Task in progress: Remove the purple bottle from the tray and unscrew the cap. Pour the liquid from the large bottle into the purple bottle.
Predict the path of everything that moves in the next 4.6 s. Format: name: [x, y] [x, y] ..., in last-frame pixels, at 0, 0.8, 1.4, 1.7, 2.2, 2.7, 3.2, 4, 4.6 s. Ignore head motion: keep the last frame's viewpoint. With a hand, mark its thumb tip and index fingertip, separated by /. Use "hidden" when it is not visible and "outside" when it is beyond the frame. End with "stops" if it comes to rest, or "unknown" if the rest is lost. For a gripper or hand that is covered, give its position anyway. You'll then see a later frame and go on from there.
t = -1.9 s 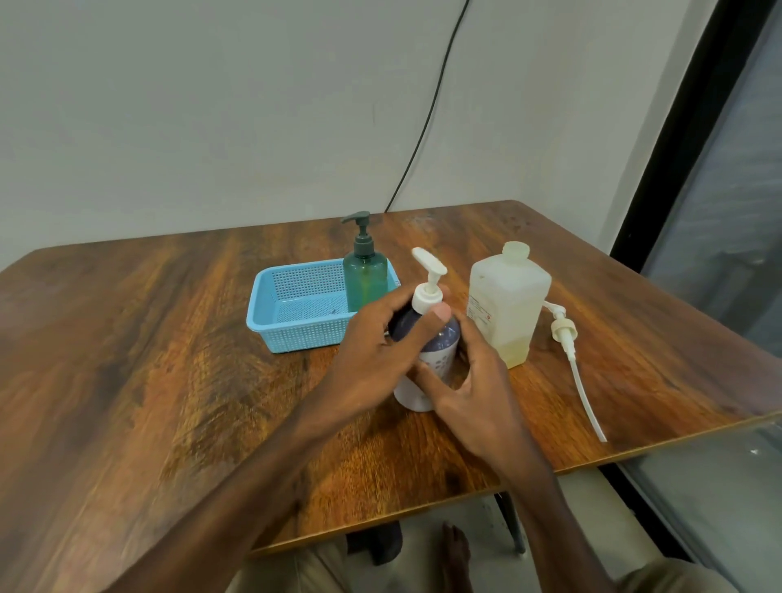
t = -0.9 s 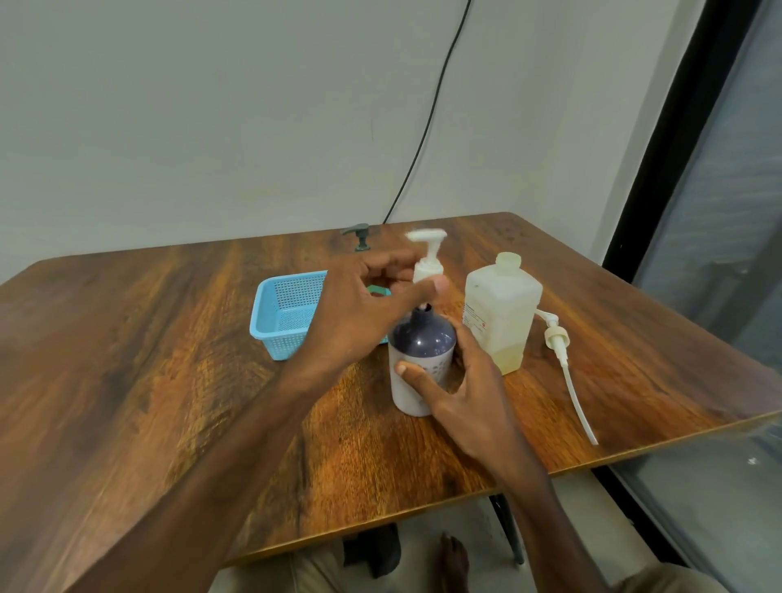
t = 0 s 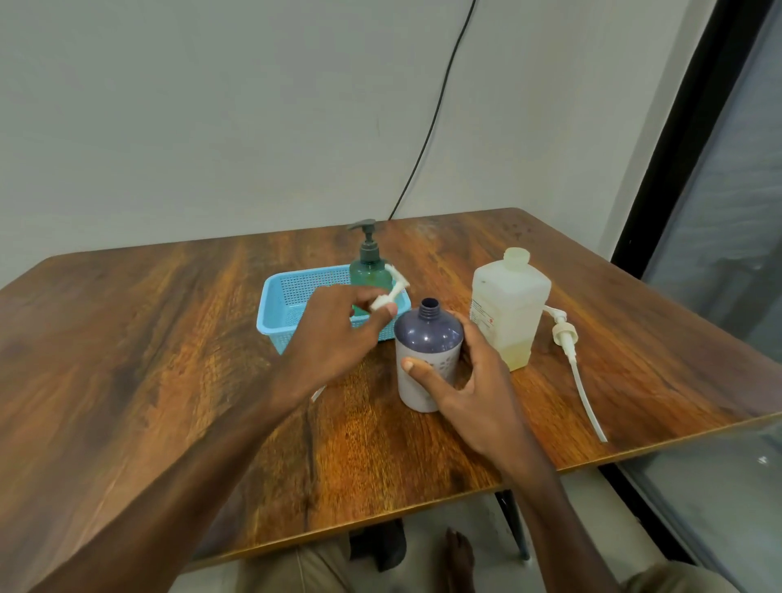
purple and white bottle: [428, 356] [427, 357] [453, 361] [454, 352] [454, 355] [447, 365] stops
white pump head with straight tube: [384, 302] [375, 372] [364, 369] [359, 368] [348, 364] stops
large translucent square bottle: [508, 312] [508, 312] [508, 312] [508, 312] [512, 311] [549, 329] [550, 333] [554, 321] [563, 306]
left hand: [394, 302]/[397, 297] [394, 381]/[381, 343] [468, 385]/[454, 303] [473, 377]/[453, 298] [478, 378]/[454, 302] [477, 389]/[457, 308] stops
right hand: [408, 362]/[435, 311] [407, 364]/[438, 311] [470, 365]/[487, 319] [505, 338]/[551, 305] [489, 334]/[535, 301] [535, 379]/[575, 311] [550, 387]/[569, 306] [559, 371]/[574, 287] [566, 355]/[573, 270]

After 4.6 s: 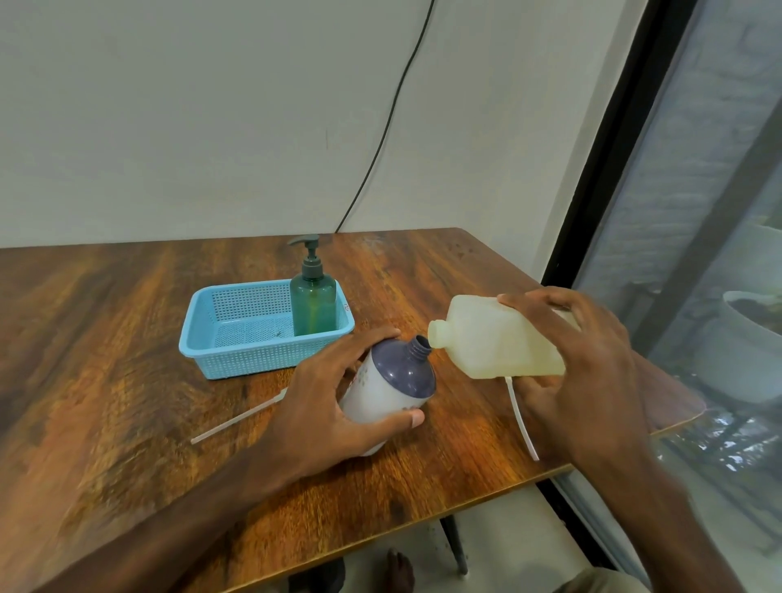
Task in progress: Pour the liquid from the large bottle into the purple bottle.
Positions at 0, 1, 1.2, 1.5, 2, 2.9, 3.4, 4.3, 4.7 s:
right hand: [504, 378]/[512, 297] [503, 374]/[509, 288] [504, 372]/[509, 287] [503, 371]/[509, 285] [502, 368]/[506, 284] [504, 365]/[506, 284] [506, 366]/[504, 282] stops

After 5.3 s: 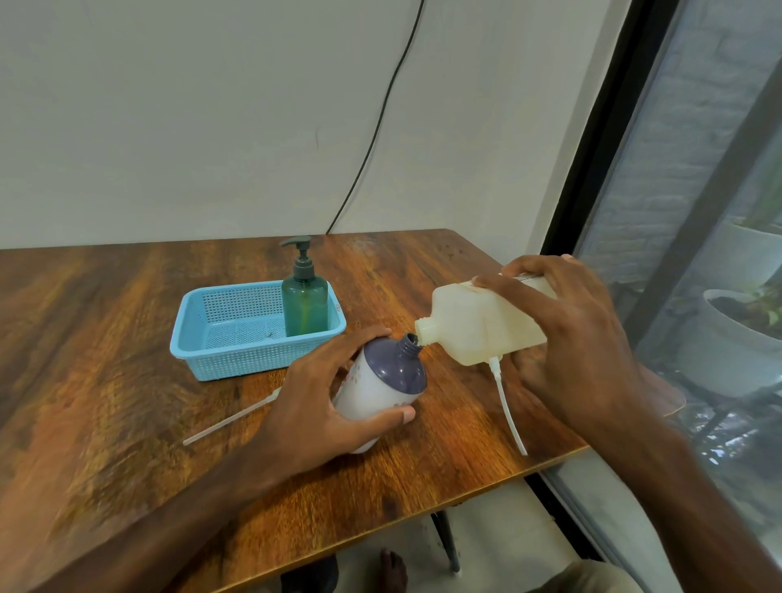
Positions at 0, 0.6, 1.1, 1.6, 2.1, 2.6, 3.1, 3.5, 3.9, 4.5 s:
large translucent square bottle: [489, 320] [488, 318] [486, 316] [484, 314] [483, 312] [481, 310] [478, 306] [473, 303] [470, 300] [459, 290]
right hand: [495, 363]/[489, 278] [497, 358]/[487, 276] [493, 360]/[482, 275] [497, 355]/[482, 274] [498, 354]/[479, 274] [500, 350]/[475, 271] [501, 347]/[469, 268] [498, 343]/[468, 267] [496, 342]/[465, 266] [489, 322]/[450, 255]

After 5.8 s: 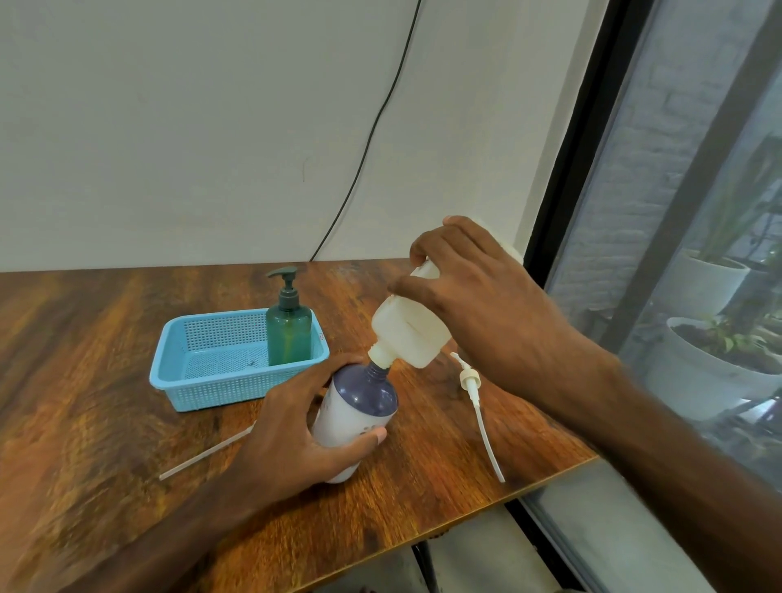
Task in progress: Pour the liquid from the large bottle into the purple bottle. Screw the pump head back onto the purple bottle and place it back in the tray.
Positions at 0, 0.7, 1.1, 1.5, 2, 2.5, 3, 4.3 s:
white pump head with straight tube: [249, 430] [249, 430] [249, 430] [249, 430] [249, 430] [249, 430] [249, 430] [318, 374]
large translucent square bottle: [423, 313] [416, 312] [415, 312] [410, 312] [411, 313] [445, 358] [426, 366] [426, 368]
left hand: [385, 441]/[368, 368] [385, 441]/[365, 363] [384, 439]/[367, 366] [383, 439]/[366, 368] [383, 439]/[368, 368] [384, 437]/[364, 362] [386, 445]/[355, 361] [332, 392]/[312, 349]
right hand: [452, 342]/[414, 289] [422, 302]/[375, 267] [418, 307]/[377, 273] [416, 308]/[373, 271] [416, 307]/[378, 271] [450, 399]/[451, 327] [406, 389]/[447, 346] [384, 421]/[393, 399]

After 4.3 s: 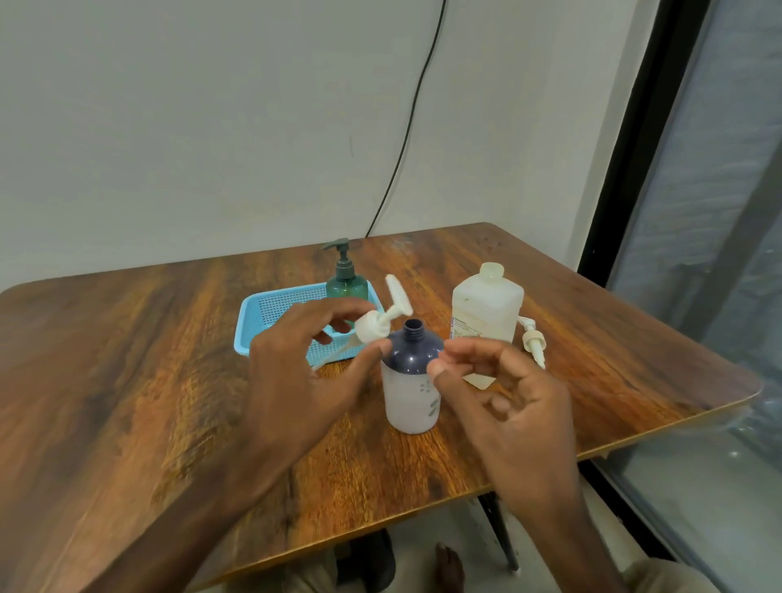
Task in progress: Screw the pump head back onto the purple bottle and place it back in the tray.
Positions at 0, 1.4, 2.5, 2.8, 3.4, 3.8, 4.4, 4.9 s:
white pump head with straight tube: [371, 326] [436, 223] [417, 295] [414, 306] [413, 319] stops
left hand: [388, 347]/[367, 308] [440, 387]/[422, 323] [440, 385]/[420, 314] [439, 382]/[418, 316] [435, 381]/[416, 317] [432, 384]/[415, 316] [440, 334]/[420, 305] [441, 330]/[420, 292]
right hand: [439, 372]/[447, 352] [429, 234]/[433, 200] [408, 309]/[419, 271] [404, 323]/[416, 287] [401, 335]/[417, 301] [386, 345]/[417, 312] [402, 377]/[425, 323] [402, 373]/[427, 324]

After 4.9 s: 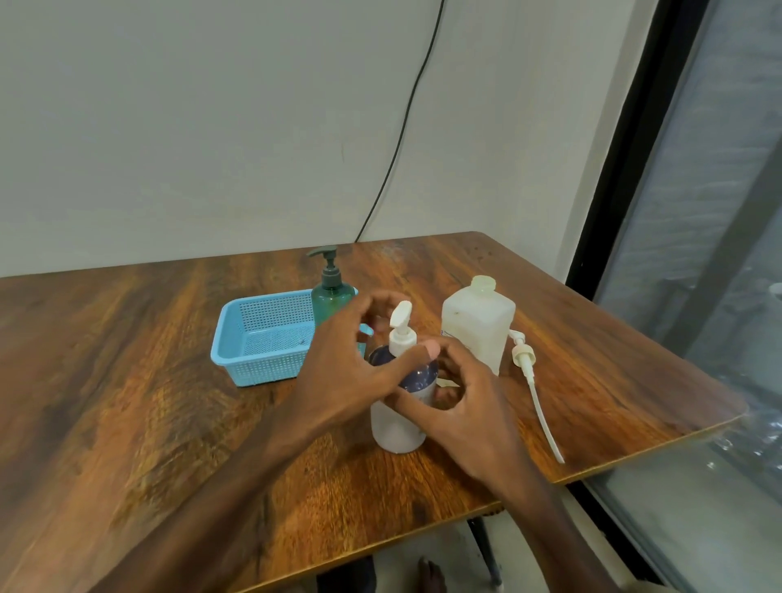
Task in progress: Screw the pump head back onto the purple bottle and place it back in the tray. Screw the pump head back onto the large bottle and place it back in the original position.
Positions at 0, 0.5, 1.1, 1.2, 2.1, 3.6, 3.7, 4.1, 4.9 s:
purple and white bottle: [402, 397] [399, 399] [400, 401] [400, 401] [399, 405] [268, 316] stops
white pump head with straight tube: [402, 339] [402, 339] [401, 341] [402, 341] [401, 344] [260, 272] stops
large translucent square bottle: [477, 328] [477, 328] [477, 328] [477, 328] [477, 328] [477, 328] [477, 328] [477, 328] [483, 342]
left hand: [431, 347]/[409, 306] [422, 355]/[409, 303] [432, 350]/[407, 326] [426, 350]/[414, 331] [410, 380]/[402, 331] [290, 329]/[256, 306] [283, 330]/[244, 304] [328, 371]/[299, 314] [502, 356]/[453, 290]
right hand: [388, 392]/[416, 338] [389, 393]/[417, 336] [387, 397]/[416, 340] [388, 397]/[417, 340] [393, 430]/[423, 364] [355, 410]/[361, 390] [356, 410]/[361, 391] [359, 407]/[362, 394] [538, 353]/[551, 340]

